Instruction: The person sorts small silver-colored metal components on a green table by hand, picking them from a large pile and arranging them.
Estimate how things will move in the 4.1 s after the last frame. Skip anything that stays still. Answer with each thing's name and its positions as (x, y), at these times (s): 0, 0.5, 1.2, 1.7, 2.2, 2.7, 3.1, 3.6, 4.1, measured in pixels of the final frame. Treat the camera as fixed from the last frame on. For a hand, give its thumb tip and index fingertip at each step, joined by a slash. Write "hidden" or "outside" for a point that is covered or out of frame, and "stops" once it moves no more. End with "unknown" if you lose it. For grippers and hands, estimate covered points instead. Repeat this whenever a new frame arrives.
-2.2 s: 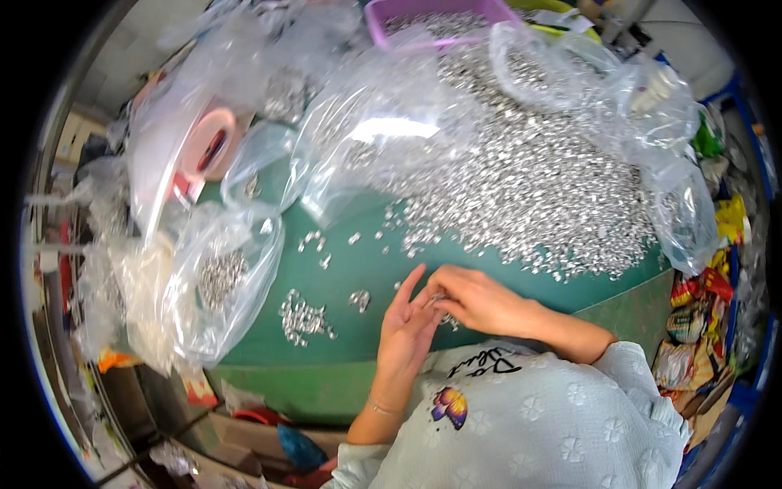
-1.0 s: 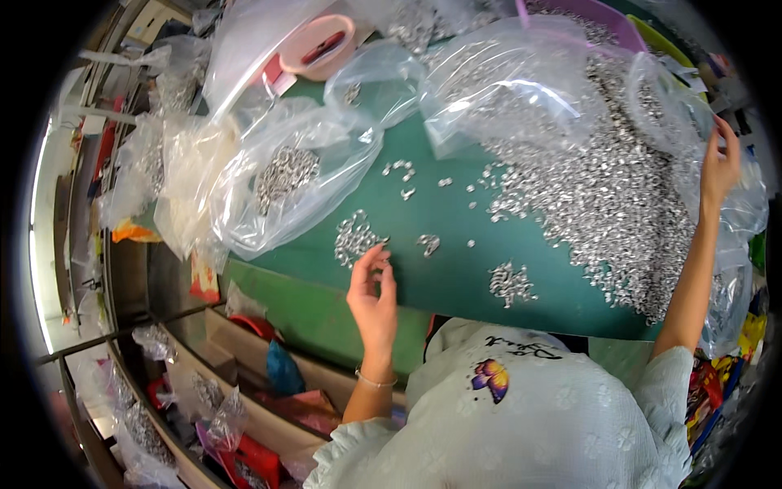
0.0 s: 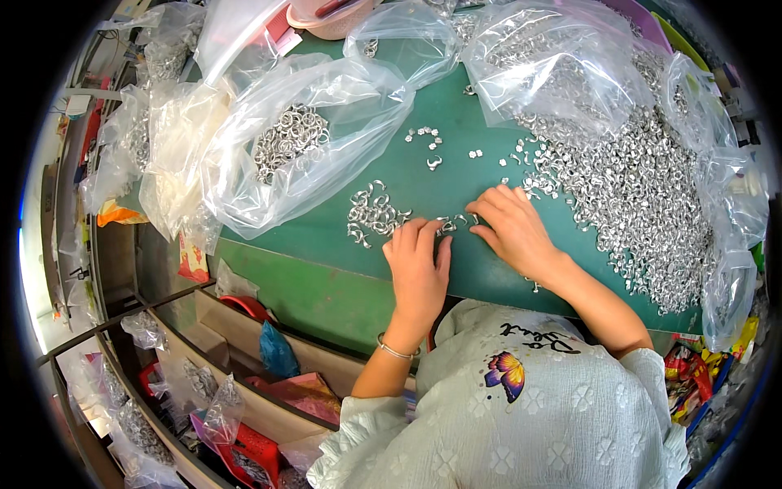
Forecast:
small bunch of silver metal clasps: (447, 225) (440, 226) (432, 232) (425, 220) (410, 225) stops
left hand: (443, 237)/(440, 227) (426, 244)/(422, 238) (446, 240)/(432, 230) (434, 228)/(425, 218) (478, 242)/(481, 226) (499, 254)/(505, 237) (502, 175)/(511, 158) (503, 163)/(506, 149) (516, 177)/(533, 159)
right hand: (476, 228)/(470, 210) (464, 234)/(457, 212) (462, 210)/(460, 206) (499, 232)/(494, 226) (537, 235)/(531, 222) (569, 188)/(564, 178) (535, 181)/(537, 161) (540, 168)/(541, 147) (529, 198)/(543, 162)

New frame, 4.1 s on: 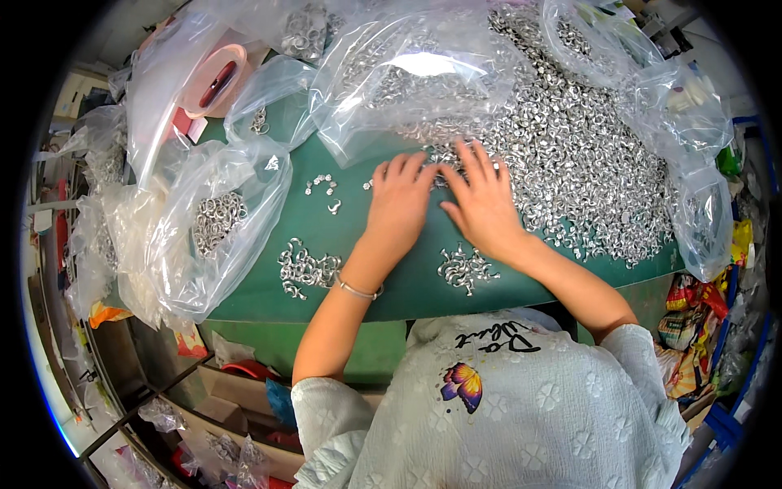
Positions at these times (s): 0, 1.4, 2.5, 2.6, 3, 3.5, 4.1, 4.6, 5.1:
left hand: (425, 187)/(435, 165) (387, 193)/(385, 166) (398, 223)/(394, 199) (393, 247)/(391, 224) (367, 276)/(363, 264) (416, 265)/(412, 248) (391, 207)/(379, 174) (392, 233)/(383, 209) (394, 225)/(387, 208)
right hand: (445, 203)/(445, 164) (435, 179)/(425, 147) (429, 187)/(427, 174) (417, 224)/(411, 214) (423, 251)/(416, 245) (448, 240)/(448, 230) (375, 152)/(374, 143) (436, 211)/(415, 192) (431, 190)/(424, 181)

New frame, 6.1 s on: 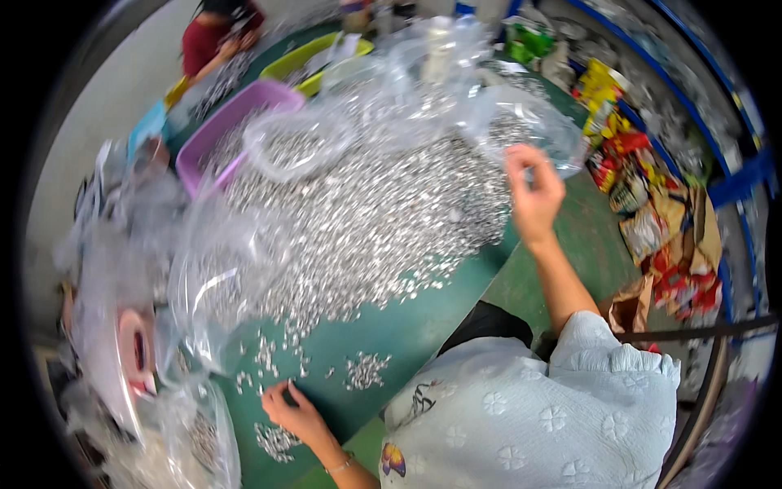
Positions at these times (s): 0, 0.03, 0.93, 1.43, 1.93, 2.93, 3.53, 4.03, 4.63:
curved silver metal hook piece: (262, 383) (262, 383) (262, 383) (262, 383) (262, 383) hidden (306, 394) (249, 381) (231, 352)
left hand: (289, 386)/(284, 385) (288, 386)/(283, 385) (285, 393)/(279, 394) (320, 383)/(311, 385) (309, 380)/(303, 381) (299, 385)/(292, 383) (299, 386)/(305, 373) (252, 389)/(252, 373) (236, 361)/(228, 345)
right hand: (511, 168)/(512, 164) (547, 150)/(547, 147) (598, 151)/(598, 144) (323, 350)/(310, 345) (320, 354)/(313, 350) (287, 324)/(280, 324) (319, 393)/(311, 387) (277, 366)/(254, 359) (258, 328)/(247, 327)

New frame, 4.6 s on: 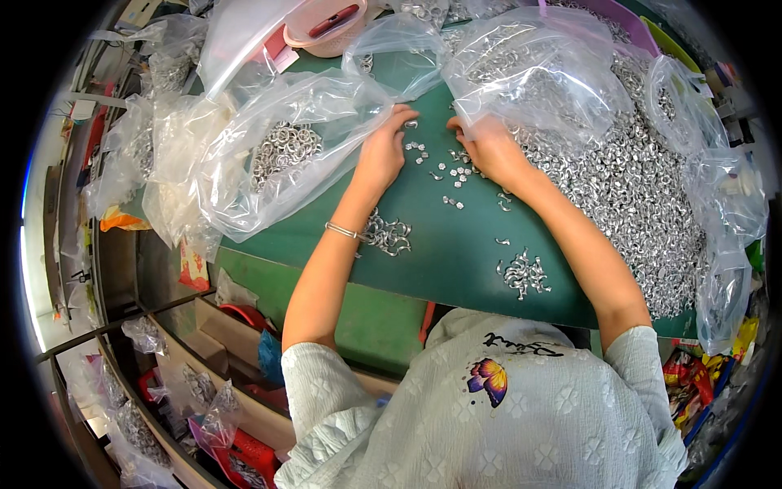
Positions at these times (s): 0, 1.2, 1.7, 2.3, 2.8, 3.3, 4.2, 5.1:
left hand: (401, 133)/(414, 115) (432, 188)/(438, 162) (415, 181)/(420, 158) (428, 190)/(440, 174) (429, 186)/(426, 174) (433, 196)/(430, 187) (477, 258)/(496, 239) (485, 257)/(508, 235)
right hand: (460, 136)/(451, 124) (466, 175)/(457, 154) (457, 163)/(455, 151) (463, 169)/(455, 158) (472, 158)/(469, 156) (459, 159)/(463, 151) (499, 216)/(503, 209) (531, 223)/(525, 208)

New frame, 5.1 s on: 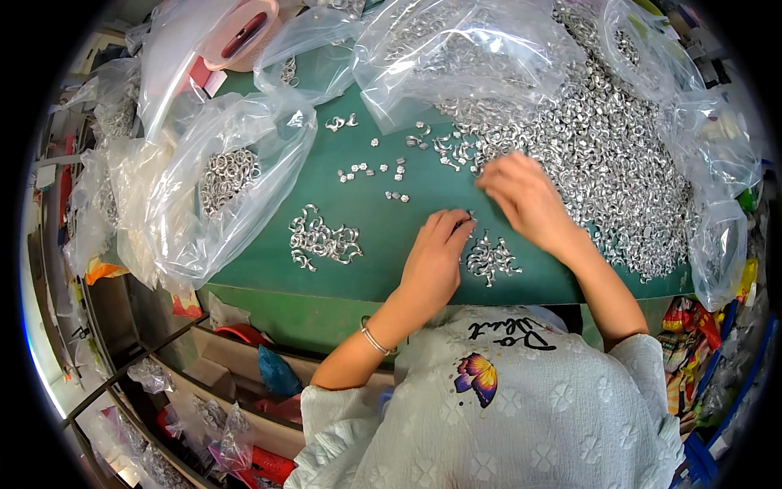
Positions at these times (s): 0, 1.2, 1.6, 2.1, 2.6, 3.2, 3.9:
left hand: (447, 245)/(469, 218) (458, 221)/(460, 213) (439, 158)/(436, 141) (441, 173)/(441, 166) (408, 145)/(409, 132) (458, 219)/(465, 214) (430, 156)/(441, 134)
right hand: (491, 201)/(482, 186) (490, 166)/(485, 150) (457, 139)/(456, 134) (446, 143)/(445, 135) (481, 217)/(483, 207) (501, 215)/(484, 206) (529, 127)/(535, 107)

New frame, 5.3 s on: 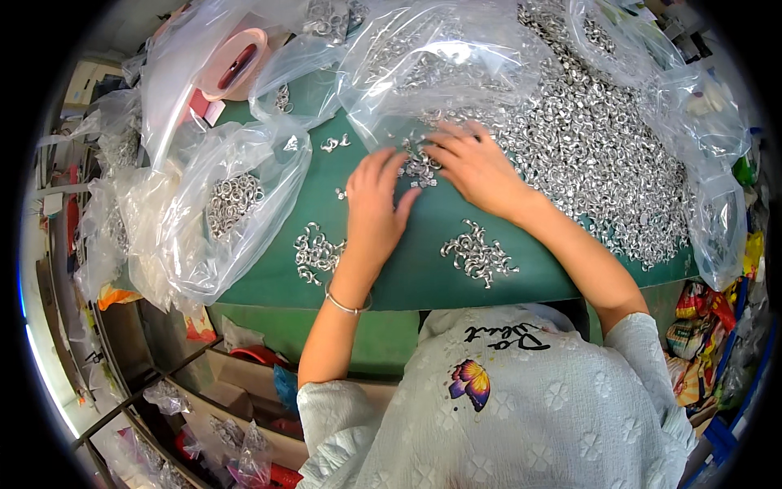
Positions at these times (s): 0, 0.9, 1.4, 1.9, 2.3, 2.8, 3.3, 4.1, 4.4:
left hand: (406, 187)/(405, 156) (403, 197)/(409, 173) (424, 169)/(420, 166) (433, 182)/(437, 170) (444, 244)/(452, 232) (436, 206)/(441, 192) (430, 235)/(437, 224) (447, 223)/(447, 213) (454, 229)/(462, 213)
right hand: (447, 170)/(432, 149) (484, 172)/(475, 158) (460, 160)/(456, 149) (455, 161)/(452, 156) (484, 218)/(485, 215) (494, 227)/(489, 220) (496, 235)/(487, 227) (489, 197)/(483, 182) (498, 206)/(489, 191)

